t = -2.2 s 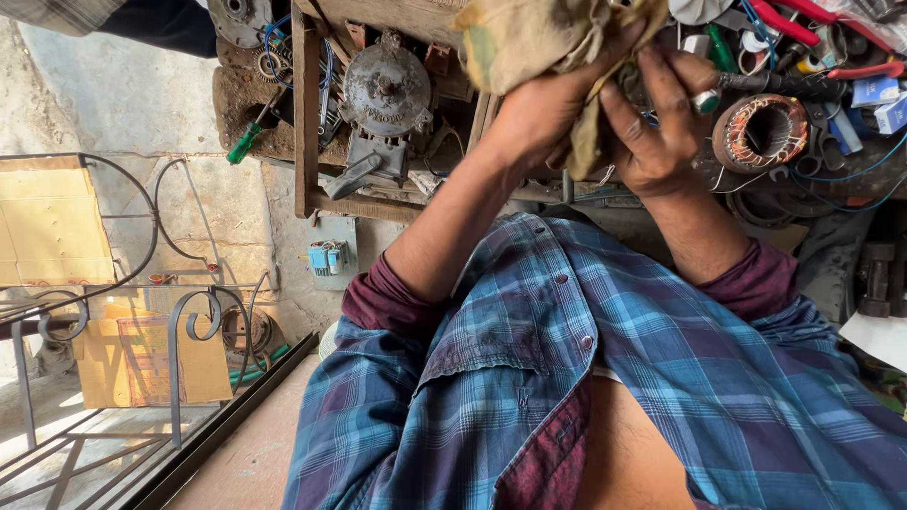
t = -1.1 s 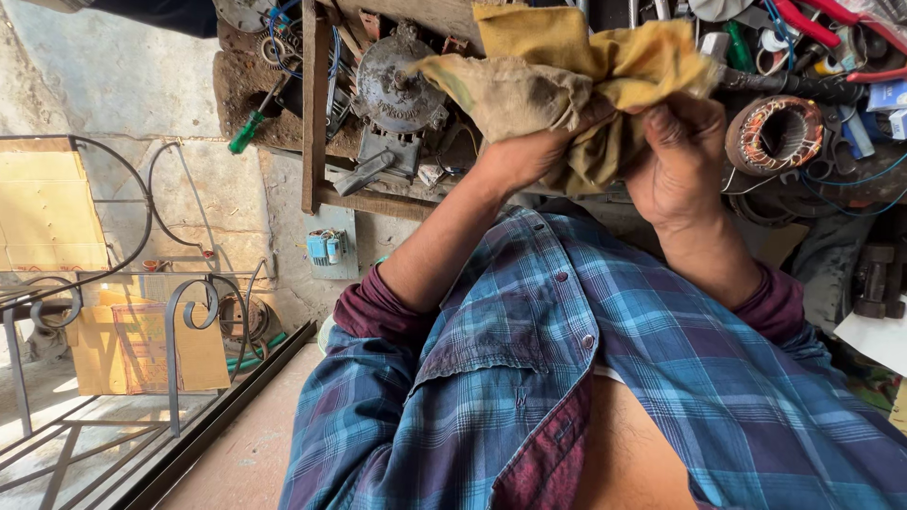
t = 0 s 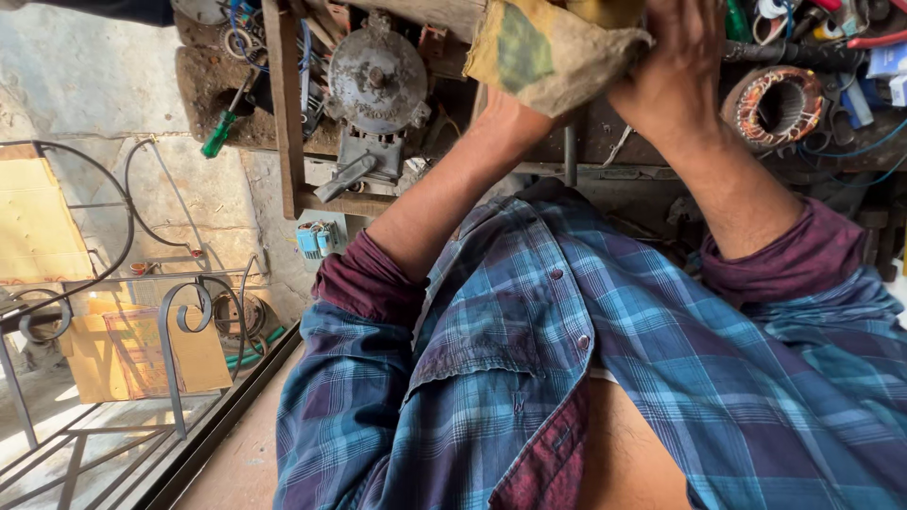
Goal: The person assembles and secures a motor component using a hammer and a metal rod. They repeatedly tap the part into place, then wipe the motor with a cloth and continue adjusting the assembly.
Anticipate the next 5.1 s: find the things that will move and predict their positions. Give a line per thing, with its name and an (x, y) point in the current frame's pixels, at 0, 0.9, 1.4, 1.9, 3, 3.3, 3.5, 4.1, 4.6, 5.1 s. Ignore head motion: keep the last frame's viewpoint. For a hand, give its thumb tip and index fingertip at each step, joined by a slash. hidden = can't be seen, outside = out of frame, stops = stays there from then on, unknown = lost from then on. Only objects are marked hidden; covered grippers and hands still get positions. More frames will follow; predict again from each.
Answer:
dirty yellow cloth: (556, 45) (600, 21) hidden hidden outside stops
left hand: (584, 81)/(588, 46) (701, 16)/(693, 2) (692, 20)/(672, 28) unknown
right hand: (609, 53)/outside outside/(703, 12) (649, 121)/(668, 78) (649, 129)/(653, 122) (247, 158)/(243, 152) (242, 119)/(231, 117) (244, 118)/(235, 116) (253, 117)/(245, 102) (247, 105)/(260, 99) (260, 108)/(262, 100)

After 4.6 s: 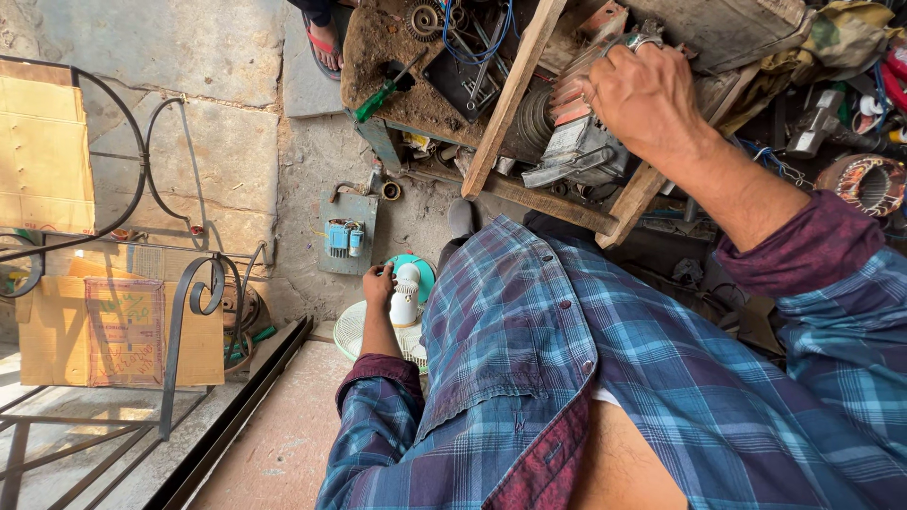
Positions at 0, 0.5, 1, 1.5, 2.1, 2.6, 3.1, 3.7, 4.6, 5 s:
left hand: (394, 254)/(392, 261) (392, 248)/(391, 257) (395, 246)/(394, 255) (397, 243)/(395, 251) (398, 243)/(396, 251) (399, 242)/(397, 250) (398, 243)/(395, 251) (398, 241)/(397, 249) (398, 244)/(397, 252) (402, 217)/(397, 221)
right hand: (590, 84)/(614, 83) (594, 91)/(606, 84) (602, 80)/(606, 90) (601, 87)/(594, 80) (601, 94)/(597, 83) (592, 83)/(603, 91) (598, 81)/(609, 78) (583, 89)/(601, 83) (611, 91)/(604, 82) (619, 122)/(637, 108)

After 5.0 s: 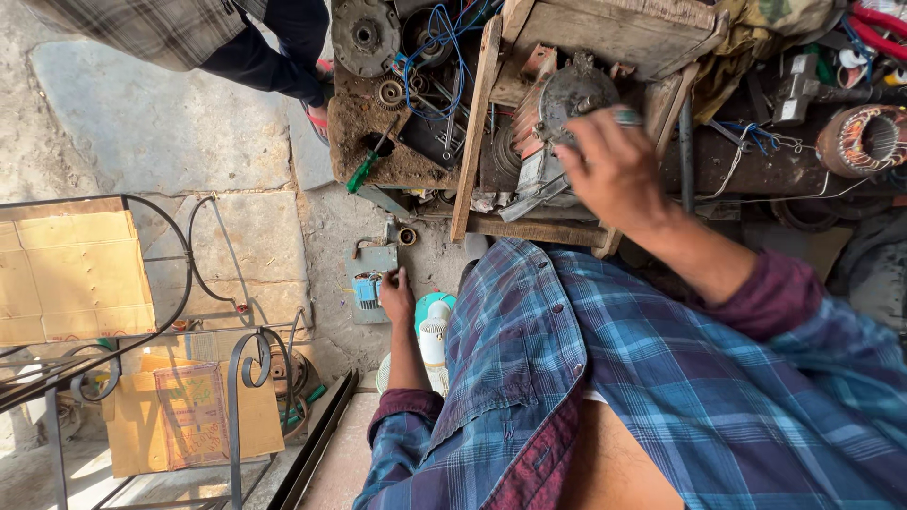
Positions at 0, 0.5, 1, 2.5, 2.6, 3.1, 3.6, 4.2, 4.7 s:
left hand: (405, 260)/(402, 264) (542, 121)/(533, 108) (531, 118)/(529, 111) (404, 216)/(400, 209) (400, 219)/(397, 212) (401, 217)/(400, 213) (397, 226)/(397, 223) stops
right hand: (570, 140)/(583, 124) (733, 202)/(748, 205) (710, 179)/(716, 175) (580, 69)/(579, 56) (585, 67)/(583, 52) (585, 58)/(587, 57) (593, 60)/(590, 57) (588, 64)/(588, 57) (592, 67)/(592, 65)

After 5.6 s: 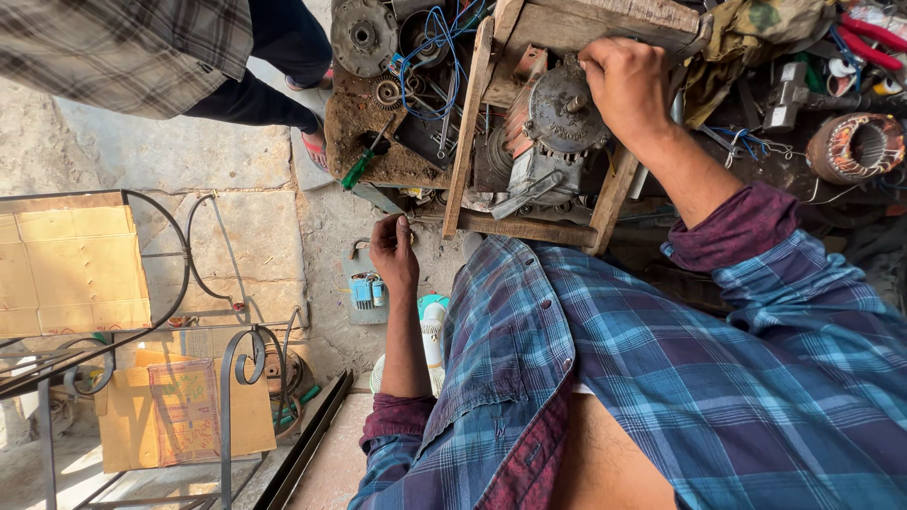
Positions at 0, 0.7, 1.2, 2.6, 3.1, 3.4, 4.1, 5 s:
left hand: (402, 220)/(404, 221) (401, 229)/(403, 230) (400, 229)/(403, 230) (578, 62)/(574, 54) (584, 64)/(578, 58) (577, 66)/(575, 59) (568, 64)/(576, 44) (410, 202)/(410, 200)
right hand: (589, 62)/(585, 64) (590, 51)/(587, 47) (601, 37)/(595, 48) (602, 72)/(616, 65) (619, 131)/(631, 126) (604, 110)/(610, 95) (584, 71)/(582, 58) (591, 62)/(592, 74)

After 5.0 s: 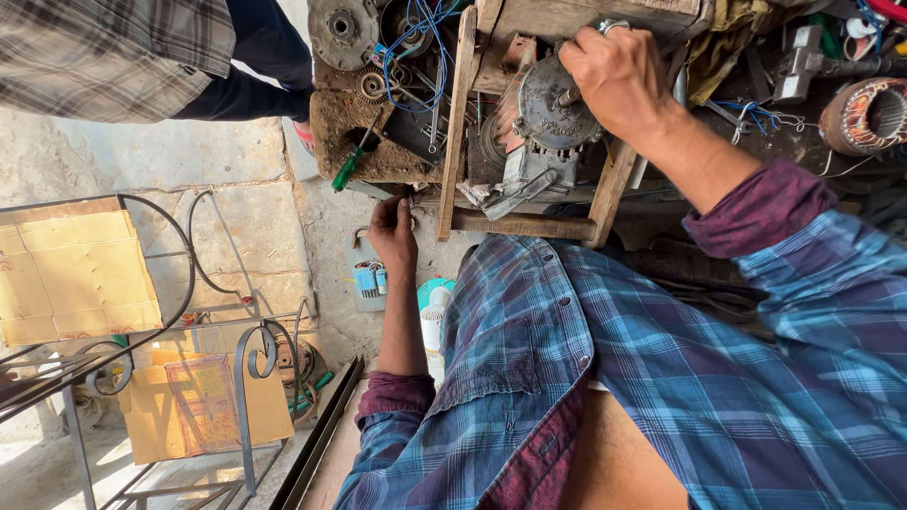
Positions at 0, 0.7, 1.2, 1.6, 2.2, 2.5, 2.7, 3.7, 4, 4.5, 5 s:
left hand: (402, 201)/(402, 198) (398, 220)/(396, 218) (395, 223)/(394, 221) (397, 224)/(396, 221) (401, 225)/(399, 224) (402, 225)/(400, 224) (399, 225)/(400, 227) (400, 227)/(401, 229) (399, 228)/(400, 229) (408, 238)/(406, 242) (416, 283)/(412, 287)
right hand: (584, 47)/(585, 60) (591, 41)/(584, 42) (593, 37)/(595, 38) (593, 30)/(588, 29) (596, 35)/(600, 38) (590, 34)/(604, 41) (614, 29)/(617, 36) (594, 45)/(591, 41) (596, 27)/(602, 27) (603, 17)/(603, 25) (608, 34)/(602, 34)

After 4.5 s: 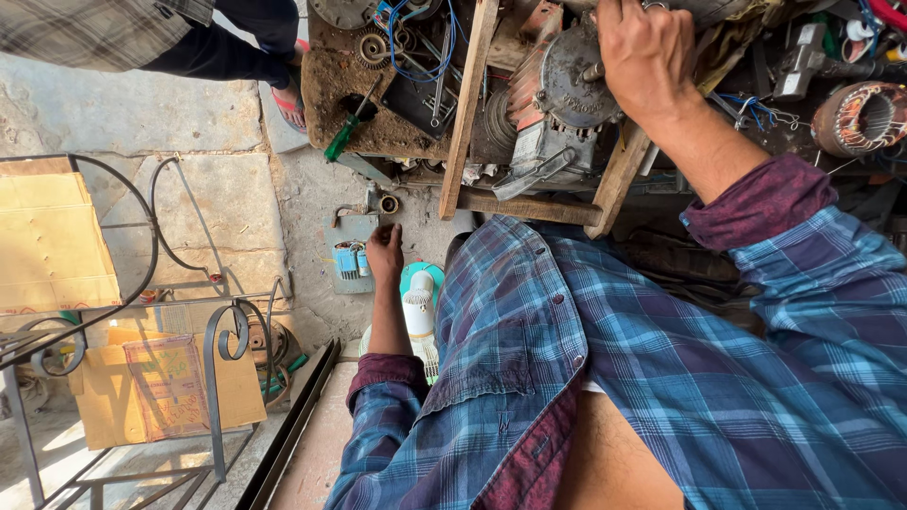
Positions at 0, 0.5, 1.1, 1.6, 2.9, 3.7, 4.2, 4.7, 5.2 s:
left hand: (398, 225)/(395, 230) (403, 273)/(399, 277) (400, 265)/(399, 270) (401, 266)/(400, 272) (435, 187)/(426, 173) (641, 69)/outside (648, 69)/outside (648, 73)/outside (644, 77)/(604, 0)
right hand: (617, 6)/(616, 14) (621, 24)/(616, 22) (621, 16)/(617, 23) (622, 25)/(616, 29) (645, 49)/(643, 38) (623, 62)/(633, 45) (626, 65)/(639, 43) (628, 59)/(643, 35) (628, 54)/(644, 28)

